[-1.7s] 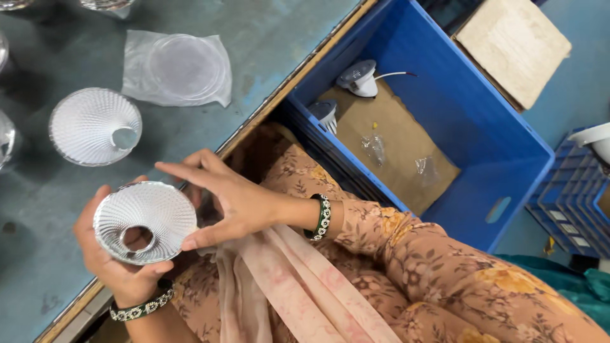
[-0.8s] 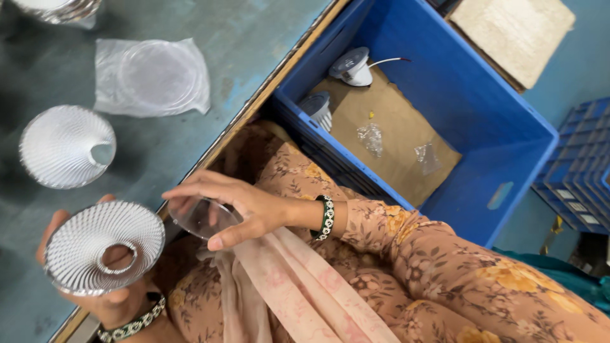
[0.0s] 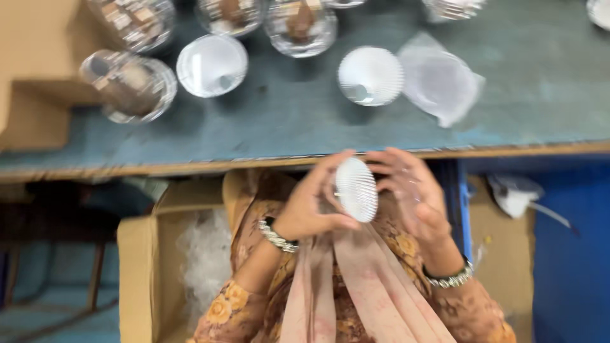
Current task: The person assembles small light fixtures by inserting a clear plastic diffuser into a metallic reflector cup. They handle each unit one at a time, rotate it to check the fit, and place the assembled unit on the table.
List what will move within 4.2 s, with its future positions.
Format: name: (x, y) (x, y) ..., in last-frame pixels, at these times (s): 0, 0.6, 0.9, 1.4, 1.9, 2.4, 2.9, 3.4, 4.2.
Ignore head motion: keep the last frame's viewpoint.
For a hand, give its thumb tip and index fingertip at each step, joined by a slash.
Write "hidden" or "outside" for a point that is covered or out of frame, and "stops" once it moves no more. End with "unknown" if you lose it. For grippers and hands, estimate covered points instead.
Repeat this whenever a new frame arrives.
silver faceted reflector cup: (353, 190) (333, 212) (335, 211) (336, 207) (343, 202) (345, 196) (342, 195) (341, 187) (352, 201)
clear plastic diffuser disc: (405, 191) (347, 210) (348, 209) (349, 205) (350, 201) (347, 203) (347, 209) (342, 194) (356, 209)
left hand: (353, 227)/(346, 150) (350, 249)/(335, 175) (352, 248)/(335, 176) (353, 243)/(334, 173) (354, 246)/(331, 168) (345, 213)/(331, 164) (352, 219)/(333, 171) (346, 209)/(320, 166) (365, 217)/(338, 173)
right hand: (416, 208)/(385, 148) (351, 241)/(345, 176) (350, 240)/(344, 174) (346, 240)/(341, 173) (341, 236)/(339, 168) (339, 225)/(357, 167) (348, 212)/(349, 193) (356, 200)/(364, 173) (354, 212)/(355, 193)

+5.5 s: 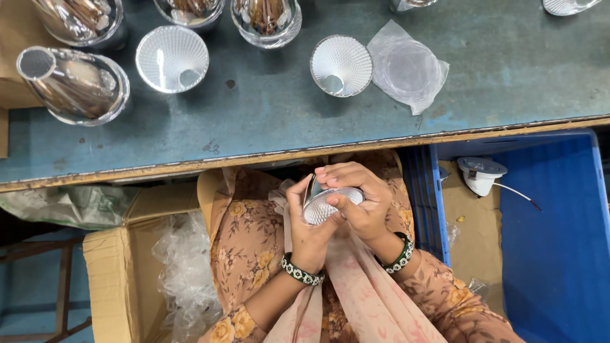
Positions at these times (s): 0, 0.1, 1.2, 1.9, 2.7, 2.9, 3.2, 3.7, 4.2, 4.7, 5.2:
silver faceted reflector cup: (330, 200) (328, 201) (286, 213) (345, 183) (316, 168) (313, 171) (314, 174) (328, 170) (184, 75) (177, 59) (166, 53)
clear plastic diffuser disc: (333, 205) (332, 206) (304, 212) (347, 183) (313, 170) (308, 170) (309, 176) (323, 176) hidden hidden hidden
left hand: (343, 212)/(313, 179) (343, 213)/(313, 180) (273, 200)/(277, 182) (352, 217)/(320, 163) (293, 190)/(325, 177) (279, 189)/(320, 179) (282, 192)/(321, 184) (290, 199)/(295, 172) (173, 106)/(159, 57) (173, 60)/(164, 19) (305, 193)/(291, 198)
right hand: (326, 197)/(331, 184) (326, 196)/(331, 184) (313, 199)/(309, 189) (379, 159)/(351, 153) (318, 203)/(334, 144) (313, 205)/(334, 147) (315, 209)/(336, 159) (316, 215)/(349, 164) (367, 120)/(383, 97) (357, 124)/(368, 110) (351, 117)/(360, 107)

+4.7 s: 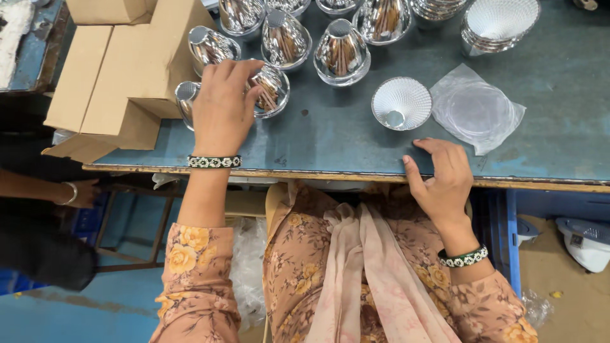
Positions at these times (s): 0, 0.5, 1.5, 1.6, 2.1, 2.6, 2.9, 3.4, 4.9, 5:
silver faceted reflector cup: (401, 104) (401, 104) (401, 104) (401, 104) (401, 104) (404, 110) (401, 117) (390, 110) (377, 121) (376, 122)
left hand: (261, 90)/(260, 62) (350, 213)/(337, 215) (325, 194)/(321, 172) (327, 199)/(326, 180) (334, 211)/(333, 200) (346, 213)/(346, 203) (382, 218)/(381, 200) (366, 121)/(373, 90) (361, 132)/(369, 99) (362, 138)/(369, 101)
right hand: (407, 156)/(419, 144) (403, 149)/(413, 141) (409, 149)/(408, 142) (407, 149)/(408, 142) (394, 138)/(432, 111) (389, 139)/(406, 134) (391, 148)/(408, 140) (400, 155)/(414, 132) (455, 124)/(503, 90) (463, 125)/(513, 92)

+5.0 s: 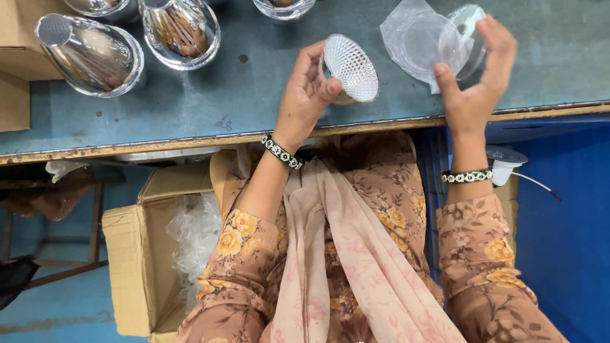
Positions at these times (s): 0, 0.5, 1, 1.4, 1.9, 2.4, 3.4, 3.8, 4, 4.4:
silver faceted reflector cup: (349, 69) (329, 151) (337, 165) (337, 166) (334, 167) (328, 168) (341, 180) (352, 188) (354, 189) (344, 181)
clear plastic diffuser disc: (462, 43) (387, 150) (356, 163) (355, 163) (352, 164) (350, 164) (350, 180) (359, 192) (360, 193) (350, 181)
left hand: (334, 89)/(333, 45) (347, 189)/(326, 118) (360, 205)/(338, 136) (358, 204)/(335, 136) (354, 199)/(335, 136) (356, 193)/(334, 136) (343, 185)/(341, 153) (352, 199)/(346, 167) (353, 201)/(345, 169) (334, 184)/(338, 158)
right hand: (434, 67)/(482, 25) (388, 177)/(396, 112) (364, 196)/(358, 147) (361, 196)/(355, 150) (358, 199)/(353, 151) (358, 198)/(351, 154) (344, 212)/(361, 167) (361, 183)/(361, 171) (362, 185)/(361, 173) (371, 189)/(361, 153)

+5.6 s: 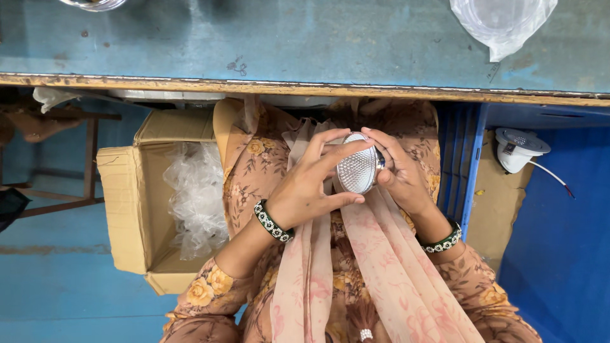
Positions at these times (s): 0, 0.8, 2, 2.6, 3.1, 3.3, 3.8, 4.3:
silver faceted reflector cup: (360, 164) (355, 161) (366, 174) (350, 149) (364, 162) (398, 154) (466, 38) (458, 34)
clear plastic diffuser disc: (356, 164) (353, 161) (366, 176) (350, 149) (364, 163) (401, 157) (474, 38) (466, 35)
left hand: (362, 203)/(367, 143) (354, 194)/(368, 146) (362, 180)/(355, 153) (346, 158)/(328, 131) (365, 180)/(351, 135) (351, 159)/(346, 118) (305, 102)/(293, 84) (286, 75)/(271, 55)
right hand: (383, 176)/(368, 131) (356, 189)/(361, 130) (369, 167)/(369, 153) (363, 152)/(363, 128) (380, 150)/(367, 134) (424, 141)/(409, 120) (516, 5)/(473, 3) (512, 6)/(475, 13)

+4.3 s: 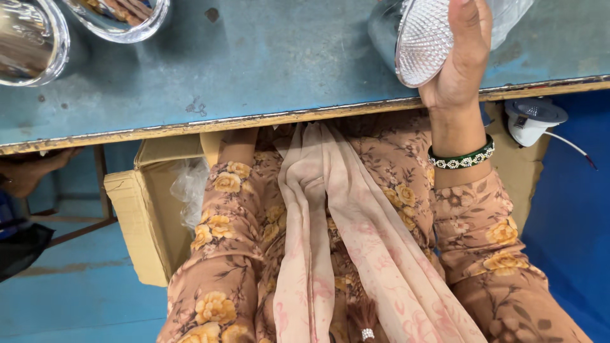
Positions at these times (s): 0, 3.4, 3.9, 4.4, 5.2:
silver faceted reflector cup: (417, 38) hidden hidden outside outside
left hand: (271, 83)/(254, 64) (273, 77)/(255, 59) (300, 129)/(298, 116) (298, 132)/(294, 121) (302, 141)/(299, 126)

